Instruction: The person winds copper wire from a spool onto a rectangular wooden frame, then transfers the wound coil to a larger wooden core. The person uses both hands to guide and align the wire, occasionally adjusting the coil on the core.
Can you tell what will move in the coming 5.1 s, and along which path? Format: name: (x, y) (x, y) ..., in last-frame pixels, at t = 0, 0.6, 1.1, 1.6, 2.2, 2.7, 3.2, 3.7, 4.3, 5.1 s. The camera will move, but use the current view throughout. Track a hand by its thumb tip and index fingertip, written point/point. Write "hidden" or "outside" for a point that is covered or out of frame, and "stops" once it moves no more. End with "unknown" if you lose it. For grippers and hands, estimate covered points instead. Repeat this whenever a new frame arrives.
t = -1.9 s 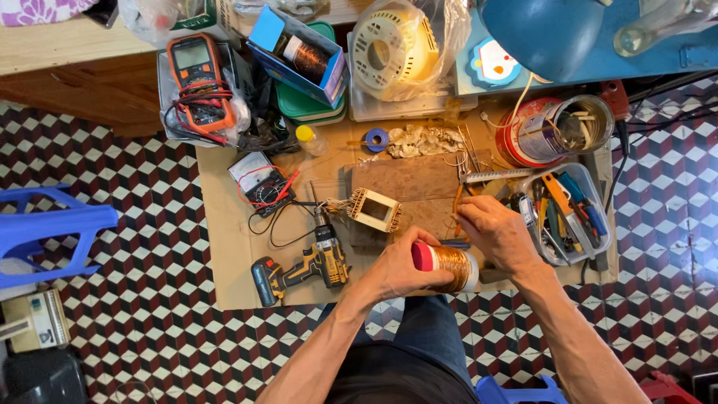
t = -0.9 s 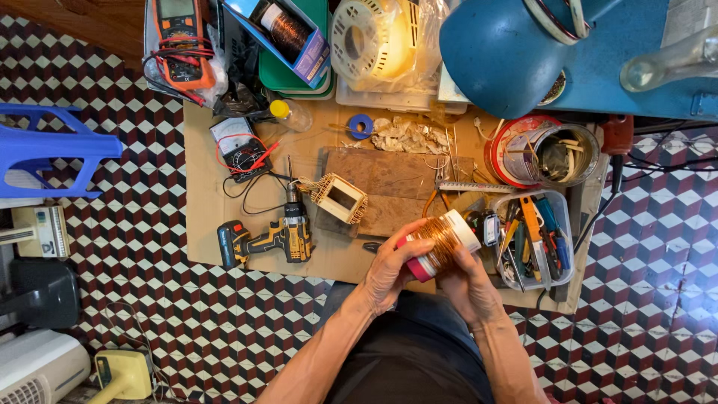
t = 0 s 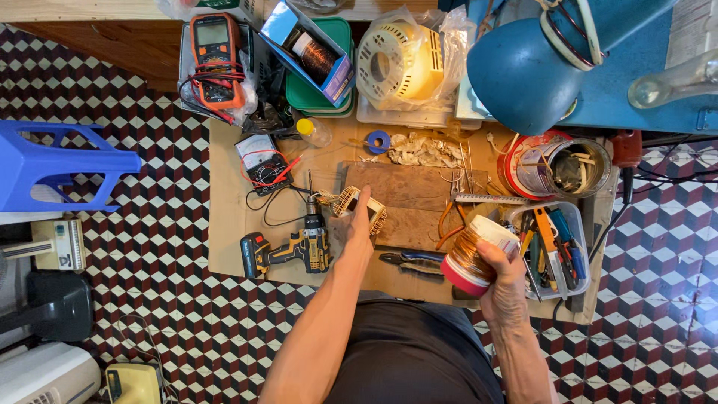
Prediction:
copper wire spool, white jar with pink lid: (479, 257) (531, 277) (555, 304) outside (682, 390) (615, 329) (537, 280) (480, 253) (445, 236) (415, 217)
left hand: (370, 183)/(334, 210) (362, 196)/(352, 187) (361, 196)/(352, 184) (345, 189)/(340, 182) (334, 182)/(342, 184) (360, 184)/(347, 197) (373, 185)/(326, 197) (426, 222)/(436, 211) (444, 264)/(416, 202) (426, 241)/(418, 183)
right hand: (484, 244)/(483, 226) (540, 268)/(538, 246) (568, 291)/(565, 270) outside (712, 360)/(676, 319) (664, 327)/(604, 285) (577, 268)/(534, 236) (510, 240)/(474, 219) (456, 225)/(451, 211) (448, 243)/(434, 252)

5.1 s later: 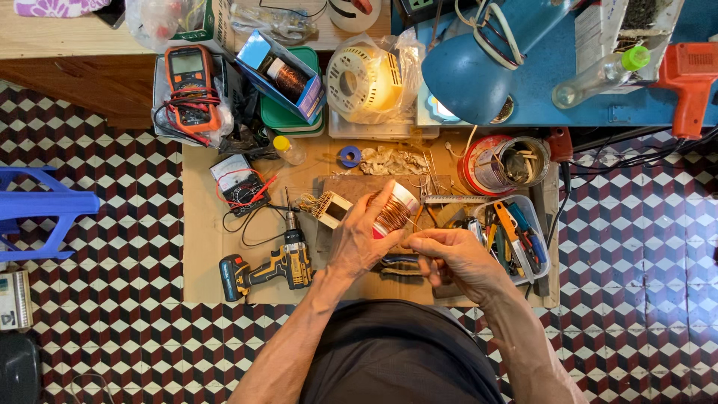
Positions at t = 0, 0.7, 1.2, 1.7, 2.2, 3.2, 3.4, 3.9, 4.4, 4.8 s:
copper wire spool, white jar with pink lid: (392, 213) (401, 227) (395, 236) (381, 231) (378, 228) (378, 223) (376, 219) (382, 216) stops
left hand: (404, 235)/(391, 181) (386, 221)/(404, 217) (398, 235)/(397, 221) (365, 216)/(382, 216) (358, 210)/(390, 212) (353, 204)/(389, 209) (353, 202)/(382, 203) (360, 200)/(390, 203) stops
right hand: (423, 232)/(412, 245) (432, 233)/(436, 247) (414, 237)/(425, 259) (452, 221)/(448, 227) (446, 211)/(442, 215) (432, 211)/(427, 216) (421, 231)/(415, 234) (419, 230)/(419, 219) (421, 224)/(419, 214) (422, 224)/(422, 213)

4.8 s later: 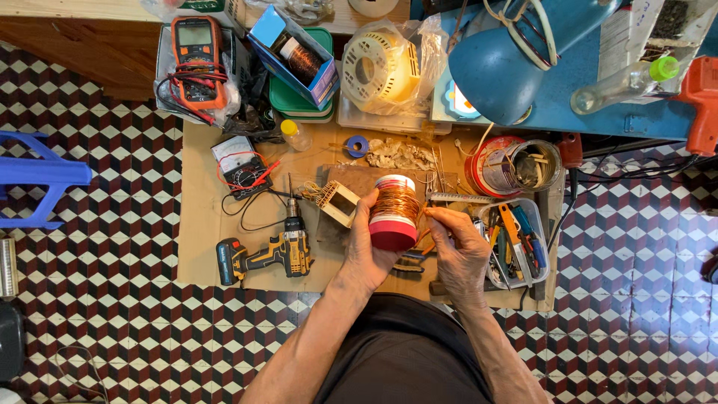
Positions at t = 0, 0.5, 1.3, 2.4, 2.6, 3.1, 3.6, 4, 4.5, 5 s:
copper wire spool, white jar with pink lid: (395, 211) (398, 212) (401, 217) (393, 229) (393, 229) (386, 229) (385, 229) (383, 227) (380, 228) (381, 234)
left hand: (372, 192)/(399, 197) (376, 194)/(398, 195) (378, 195)/(406, 199) (368, 205)/(409, 212) (369, 204)/(411, 213) (363, 204)/(411, 217) (361, 205)/(404, 213) (359, 205)/(401, 212) (355, 204)/(401, 215) (352, 205)/(403, 221)
right hand: (430, 222)/(431, 211) (435, 223)/(437, 210) (431, 225)/(433, 215) (427, 242)/(432, 221) (423, 255)/(429, 225) (432, 234)/(423, 224) (429, 225)/(416, 224) (420, 230)/(415, 224) (422, 229)/(414, 229) (420, 230)/(416, 231)

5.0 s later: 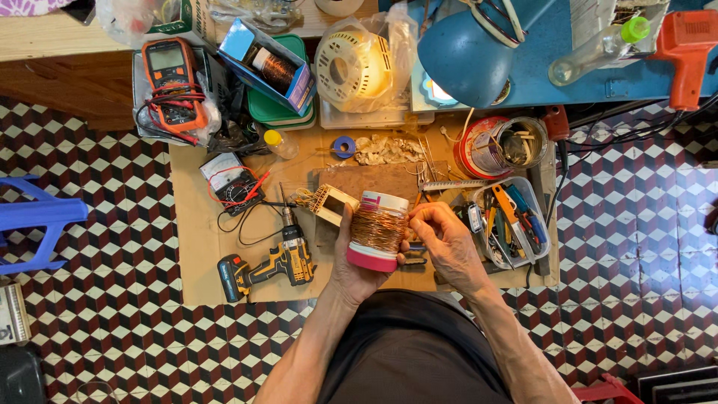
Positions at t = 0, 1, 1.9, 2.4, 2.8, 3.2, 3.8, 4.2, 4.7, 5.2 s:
copper wire spool, white jar with pink lid: (377, 231) (389, 218) (392, 222) (389, 222) (389, 227) (392, 225) (396, 232) (390, 231) (391, 235) (397, 232)
left hand: (344, 207)/(396, 216) (378, 206)/(391, 204) (392, 218)/(381, 199) (370, 210)/(388, 206) (379, 212)/(394, 213) (390, 214)/(397, 210) (396, 223)/(400, 212) (383, 220)/(396, 216) (382, 222)/(399, 219) (388, 217)/(400, 218)
right hand: (415, 223)/(412, 224) (421, 219)/(426, 208) (415, 216)/(420, 206) (414, 218)/(418, 207) (412, 230)/(415, 219) (421, 225)/(419, 214) (431, 218)/(423, 220) (426, 220)/(421, 226) (430, 220)/(425, 230) (434, 223)/(429, 224)

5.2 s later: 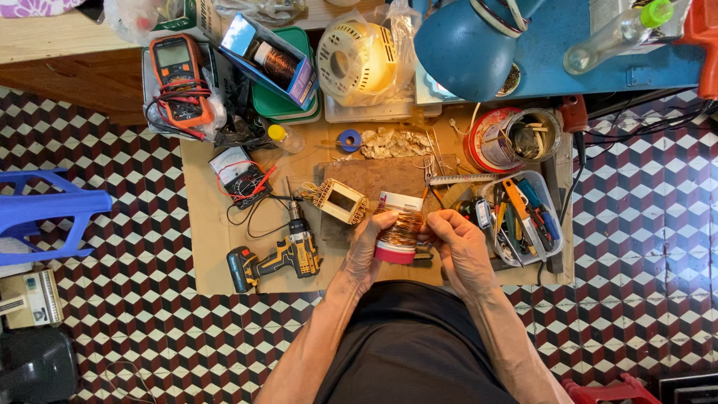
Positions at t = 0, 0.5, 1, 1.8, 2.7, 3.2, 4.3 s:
copper wire spool, white jar with pink lid: (398, 228) (397, 231) (400, 240) (408, 240) (407, 237) stops
left hand: (389, 213)/(402, 214) (389, 216)/(401, 215) (398, 225)/(411, 227) (411, 224)/(419, 224) (408, 222)/(420, 222) (409, 225)/(415, 217) (415, 239)/(413, 219)
right hand: (437, 219)/(432, 220) (428, 235)/(420, 223) (443, 247)/(420, 234) (447, 247)/(430, 228) (444, 222)/(439, 218) (436, 224)/(432, 220) (437, 218)/(431, 218)

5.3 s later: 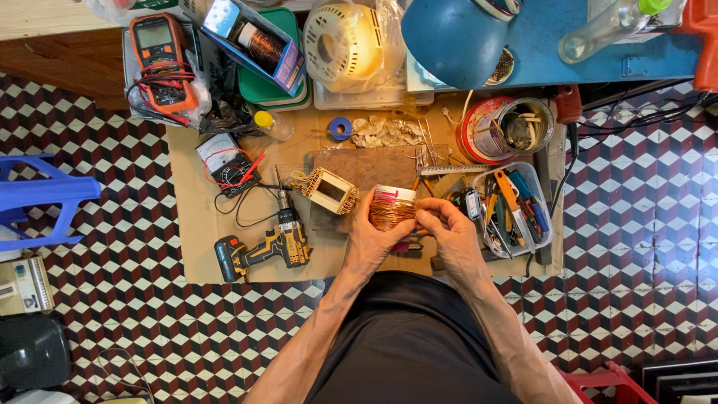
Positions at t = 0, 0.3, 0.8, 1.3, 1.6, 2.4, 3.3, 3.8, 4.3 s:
left hand: (412, 224)/(378, 187) (412, 229)/(374, 182) (410, 226)/(369, 178) (411, 229)/(375, 179) (411, 223)/(369, 179) (414, 230)/(376, 179) (418, 230)/(381, 182) (416, 226)/(395, 189) (396, 220)/(391, 192)
right hand: (422, 214)/(417, 206) (421, 218)/(420, 207) (417, 214)/(419, 205) (415, 213)/(419, 204) (423, 215)/(417, 217) (420, 216)/(418, 225) (426, 214)/(424, 222) (439, 208)/(432, 216) (424, 215)/(420, 216)

